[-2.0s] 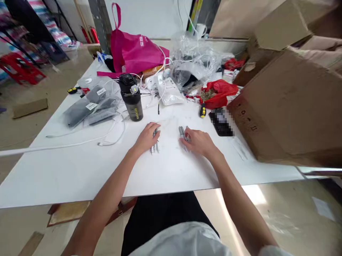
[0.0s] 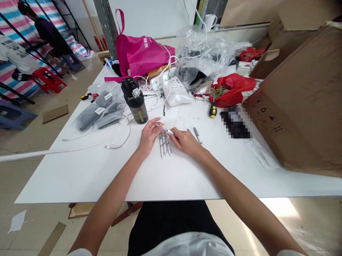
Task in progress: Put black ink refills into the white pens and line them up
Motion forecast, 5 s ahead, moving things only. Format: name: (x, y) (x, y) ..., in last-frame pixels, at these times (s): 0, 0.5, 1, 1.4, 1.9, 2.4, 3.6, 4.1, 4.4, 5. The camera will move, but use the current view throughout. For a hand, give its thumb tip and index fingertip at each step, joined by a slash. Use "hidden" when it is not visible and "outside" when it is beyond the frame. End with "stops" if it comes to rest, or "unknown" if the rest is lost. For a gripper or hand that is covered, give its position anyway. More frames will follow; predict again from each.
left hand: (163, 126)/(161, 119) (164, 125)/(160, 129) (157, 120)/(152, 127) (154, 118)/(151, 126) (151, 118)/(149, 123) (167, 127)/(162, 129) (169, 131)/(167, 129) (168, 131)/(166, 128) (168, 130)/(167, 128) (167, 129)/(165, 126)
right hand: (169, 135)/(170, 137) (170, 135)/(171, 133) (171, 133)/(170, 131) (173, 131)/(171, 131) (172, 131)/(171, 130) (171, 133)/(169, 132) (171, 133)/(170, 132) (171, 134)/(171, 133) (171, 133)/(171, 134) (173, 126)/(175, 136)

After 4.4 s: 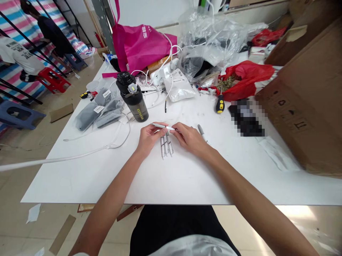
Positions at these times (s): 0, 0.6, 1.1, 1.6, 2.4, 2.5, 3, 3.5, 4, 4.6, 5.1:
white pen with grey grip: (167, 128) (167, 127) (165, 125) (166, 124) (207, 125) (208, 124) (207, 126) (192, 115) (168, 141) (167, 148) (166, 145)
right hand: (172, 132)/(172, 133) (174, 125)/(177, 136) (174, 125)/(175, 128) (175, 122)/(176, 131) (219, 106)/(218, 118) (221, 105)/(219, 117) (223, 104)/(219, 118) (208, 99)/(200, 110) (172, 150)/(164, 144) (167, 157)/(161, 144) (198, 141)/(206, 141)

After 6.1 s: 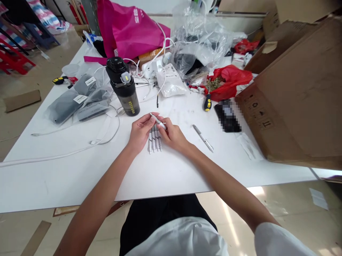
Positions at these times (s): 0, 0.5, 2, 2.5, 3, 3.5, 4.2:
left hand: (156, 119)/(158, 116) (160, 122)/(156, 113) (153, 114)/(147, 120) (148, 111)/(144, 118) (143, 109)/(139, 116) (159, 119)/(152, 122) (161, 124)/(157, 119)
right hand: (157, 128)/(158, 125) (162, 127)/(163, 130) (165, 125)/(162, 125) stops

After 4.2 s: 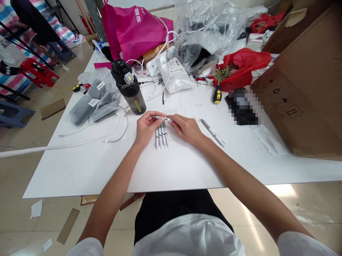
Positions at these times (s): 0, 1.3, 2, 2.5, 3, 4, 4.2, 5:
white pen with grey grip: (166, 119) (168, 119) (173, 116) (199, 111) (205, 113) (169, 116) (169, 125) (168, 135)
left hand: (165, 119)/(162, 115) (164, 117)/(162, 116) (164, 117)/(162, 115) (160, 113)/(160, 116) (160, 113)/(161, 116) (156, 113)/(156, 115) (154, 113)/(155, 115) (166, 124)/(169, 119)
right hand: (170, 122)/(167, 119) (172, 118)/(171, 125) (177, 109)/(177, 116) (216, 86)/(203, 107) (225, 88)/(213, 111) (175, 122)/(165, 119) (173, 129)/(163, 128) (186, 142)/(177, 133)

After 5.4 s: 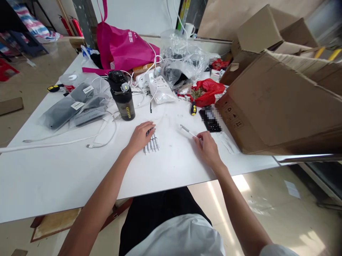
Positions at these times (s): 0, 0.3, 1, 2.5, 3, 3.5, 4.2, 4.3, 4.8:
white pen with grey grip: (191, 133) (182, 120) (157, 127) (161, 126) (159, 123) (159, 123) (160, 123) (160, 123) (160, 128)
left hand: (155, 130)/(157, 127) (153, 126)/(155, 120) (148, 121)/(143, 134) (154, 125)/(149, 124) (145, 116)/(141, 122) (143, 115)/(139, 122) (147, 117)/(143, 122) (147, 116)/(143, 122) (158, 126)/(154, 126)
right hand: (195, 138)/(197, 139) (186, 125)/(188, 122) (160, 130)/(158, 131) (162, 129)/(162, 129) (163, 127)/(161, 126) (164, 126)/(161, 125) (163, 127)/(160, 125) (163, 126)/(161, 125) (160, 130)/(159, 130)

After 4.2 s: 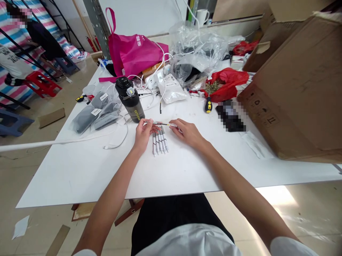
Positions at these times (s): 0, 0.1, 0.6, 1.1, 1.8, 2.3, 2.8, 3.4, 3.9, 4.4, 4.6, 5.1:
left hand: (153, 119)/(150, 124) (153, 118)/(150, 123) (165, 127)/(161, 127) (164, 130)/(166, 127) (164, 131)/(165, 128) (164, 130)/(165, 128) (164, 131)/(166, 129) (165, 132)/(166, 129) (164, 129)/(164, 127) stops
right hand: (171, 128)/(169, 125) (171, 127)/(170, 126) (168, 131)/(168, 131) (169, 131)/(167, 130) (169, 132)/(168, 129) (169, 131)/(168, 129) (170, 131)/(169, 132) (170, 130)/(170, 133) (170, 131)/(170, 127) (174, 123)/(176, 124) (175, 122)/(174, 120) (172, 123)/(171, 115)

